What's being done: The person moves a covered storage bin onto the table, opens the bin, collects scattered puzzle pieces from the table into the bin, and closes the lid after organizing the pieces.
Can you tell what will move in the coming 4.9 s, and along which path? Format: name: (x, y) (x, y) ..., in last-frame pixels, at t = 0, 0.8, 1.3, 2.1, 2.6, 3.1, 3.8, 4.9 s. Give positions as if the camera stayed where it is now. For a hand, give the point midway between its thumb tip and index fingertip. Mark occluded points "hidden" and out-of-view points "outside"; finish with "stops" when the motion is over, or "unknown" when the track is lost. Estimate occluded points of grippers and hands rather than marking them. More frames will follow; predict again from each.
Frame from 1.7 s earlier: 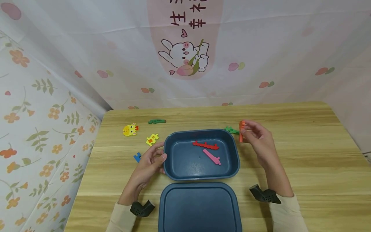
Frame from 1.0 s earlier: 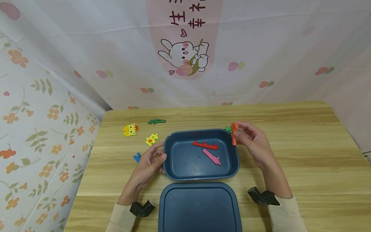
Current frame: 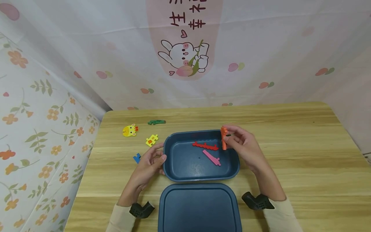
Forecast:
orange puzzle piece: (224, 137) (219, 140) (213, 142) (205, 145) (203, 149) (202, 150) (199, 156) (199, 156)
right hand: (227, 133) (220, 136) (213, 141) (206, 147) (205, 149) (204, 150) (206, 147) (231, 134)

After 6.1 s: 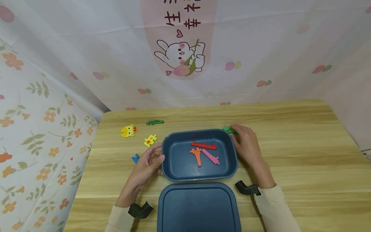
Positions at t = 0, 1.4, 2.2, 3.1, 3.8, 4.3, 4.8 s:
light green puzzle piece: (230, 130) (231, 128) (237, 125) (238, 127) (234, 128) (230, 131) (222, 136)
right hand: (234, 131) (237, 129) (240, 129) (240, 126) (237, 128) (232, 131) (224, 135)

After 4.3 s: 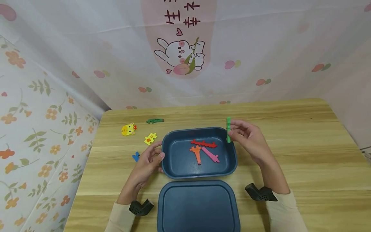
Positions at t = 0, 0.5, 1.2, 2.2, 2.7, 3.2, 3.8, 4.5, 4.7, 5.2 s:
light green puzzle piece: (229, 129) (221, 134) (214, 138) (207, 143) (205, 150) (205, 161) stops
right hand: (232, 129) (224, 133) (216, 137) (210, 145) (207, 151) (207, 150) (212, 146) (230, 138) (230, 139) (233, 142)

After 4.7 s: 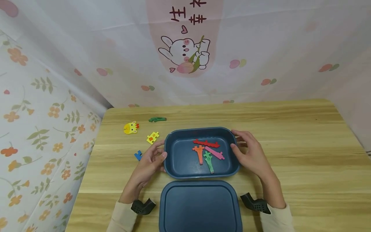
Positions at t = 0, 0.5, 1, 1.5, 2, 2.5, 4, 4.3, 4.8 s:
small blue puzzle piece: (139, 155) (139, 155) (139, 155) (139, 155) (139, 155) (140, 156) (139, 154) (140, 153) (144, 149)
left hand: (169, 148) (168, 148) (169, 148) (165, 146) (147, 151) (144, 153) (143, 153) (144, 152) (147, 149)

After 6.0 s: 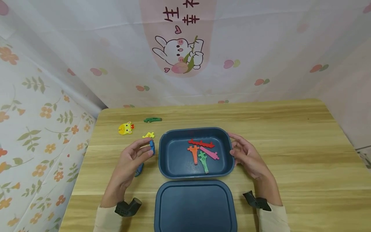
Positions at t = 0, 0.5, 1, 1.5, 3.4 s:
small blue puzzle piece: (152, 146) (158, 145) (163, 146) (166, 150) (176, 154)
left hand: (153, 146) (159, 145) (165, 147) (170, 149) (153, 156)

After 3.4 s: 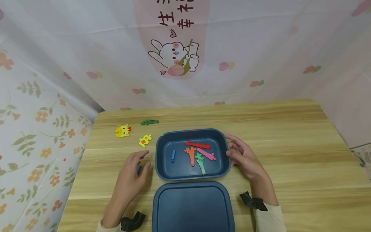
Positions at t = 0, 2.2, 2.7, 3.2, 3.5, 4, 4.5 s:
small blue puzzle piece: (139, 169) (136, 169) (138, 165) (139, 161) (139, 156) (146, 146) (154, 138)
left hand: (150, 158) (139, 169) (140, 166) (142, 163) (141, 157) (148, 149) (157, 140)

